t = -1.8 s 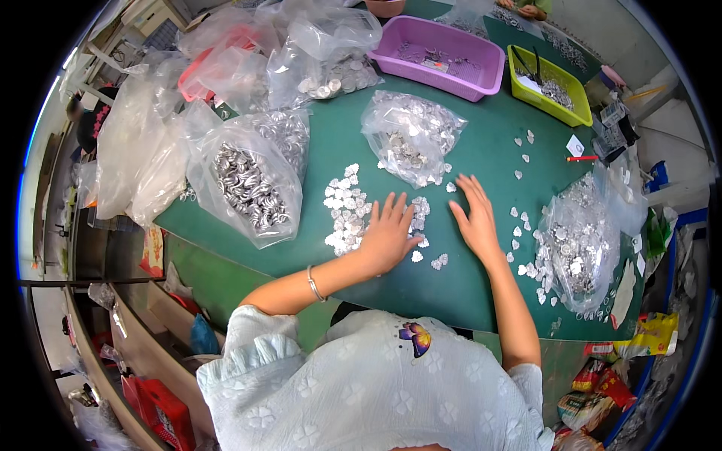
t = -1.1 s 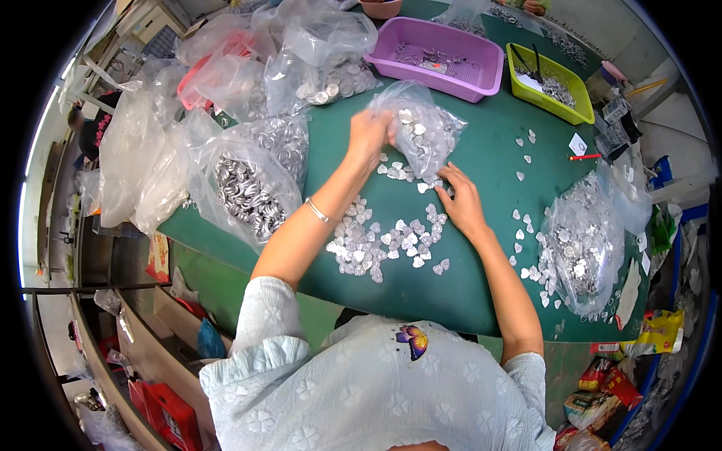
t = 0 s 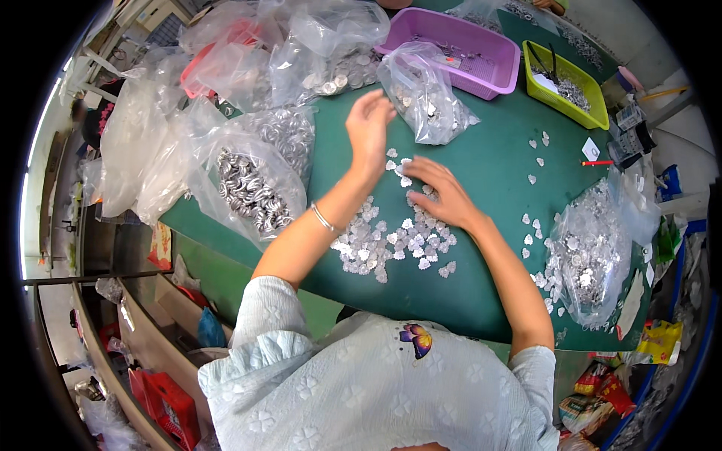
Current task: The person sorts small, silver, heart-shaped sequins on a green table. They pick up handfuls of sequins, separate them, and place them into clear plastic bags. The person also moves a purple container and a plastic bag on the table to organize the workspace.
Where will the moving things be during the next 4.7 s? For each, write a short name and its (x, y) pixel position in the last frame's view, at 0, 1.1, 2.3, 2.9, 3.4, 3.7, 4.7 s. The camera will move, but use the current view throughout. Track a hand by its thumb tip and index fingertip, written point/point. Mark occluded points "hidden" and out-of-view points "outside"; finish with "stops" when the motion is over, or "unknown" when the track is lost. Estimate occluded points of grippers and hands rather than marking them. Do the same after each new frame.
left hand: (390, 103)/(390, 95) (430, 266)/(439, 245) (437, 261)/(445, 245) (462, 245)/(473, 253) (391, 73)/(410, 70) (451, 148)/(464, 143) (390, 316)/(406, 318)
right hand: (411, 199)/(405, 173) (485, 260)/(489, 246) (478, 260)/(482, 240) (468, 261)/(472, 245) (475, 261)/(473, 250) (477, 262)/(476, 253) (435, 308)/(443, 270)

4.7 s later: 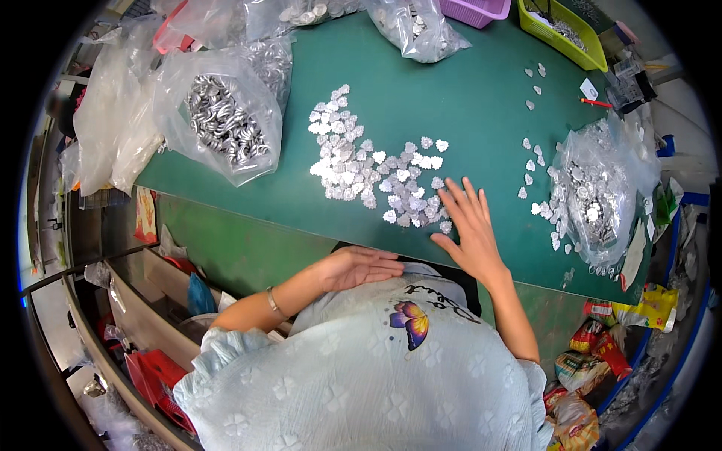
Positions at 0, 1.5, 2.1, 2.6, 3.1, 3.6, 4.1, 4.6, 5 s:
handful of silver heart sequins: (417, 206) (391, 266) (400, 265) (376, 259) (373, 122) (387, 16) (399, 15) hidden hidden
pile of silver heart sequins: (344, 152) (344, 152) (344, 152) (344, 152) (344, 152) (344, 152) (344, 152) (344, 152) (366, 157)
left hand: (381, 253)/(400, 257) (393, 234)/(411, 242) (397, 231)/(421, 250) (380, 240)/(396, 247) (371, 101)/(390, 92) (368, 10)/(382, 6) outside (370, 45)/(365, 27) (357, 150)/(343, 123)
right hand: (431, 241)/(439, 196) (392, 268)/(379, 245) (416, 243)/(413, 213) (432, 247)/(424, 238) (443, 233)/(437, 227) (444, 231)/(437, 224) (440, 232)/(434, 226) (507, 197)/(523, 177) (478, 189)/(493, 159)

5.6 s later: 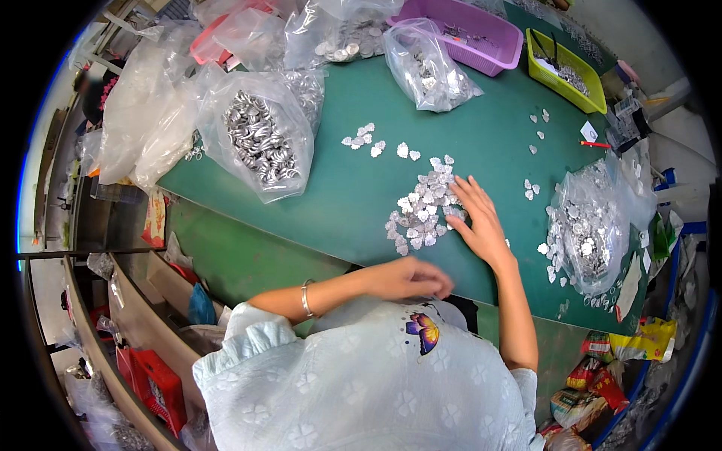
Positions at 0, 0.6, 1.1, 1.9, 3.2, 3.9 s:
handful of silver heart sequins: (415, 229) (419, 238) (413, 292) (409, 294) (398, 293) (360, 240)
left hand: (436, 285)/(449, 284) (413, 258)/(438, 275) (418, 262)/(441, 277) (420, 272)/(431, 282) (410, 273)/(421, 280) (371, 213)/(386, 226)
right hand: (448, 218)/(452, 188) (432, 276)/(436, 241) (443, 288)/(439, 269) (414, 290)/(407, 268) (414, 314)/(402, 300) (443, 271)/(436, 263)

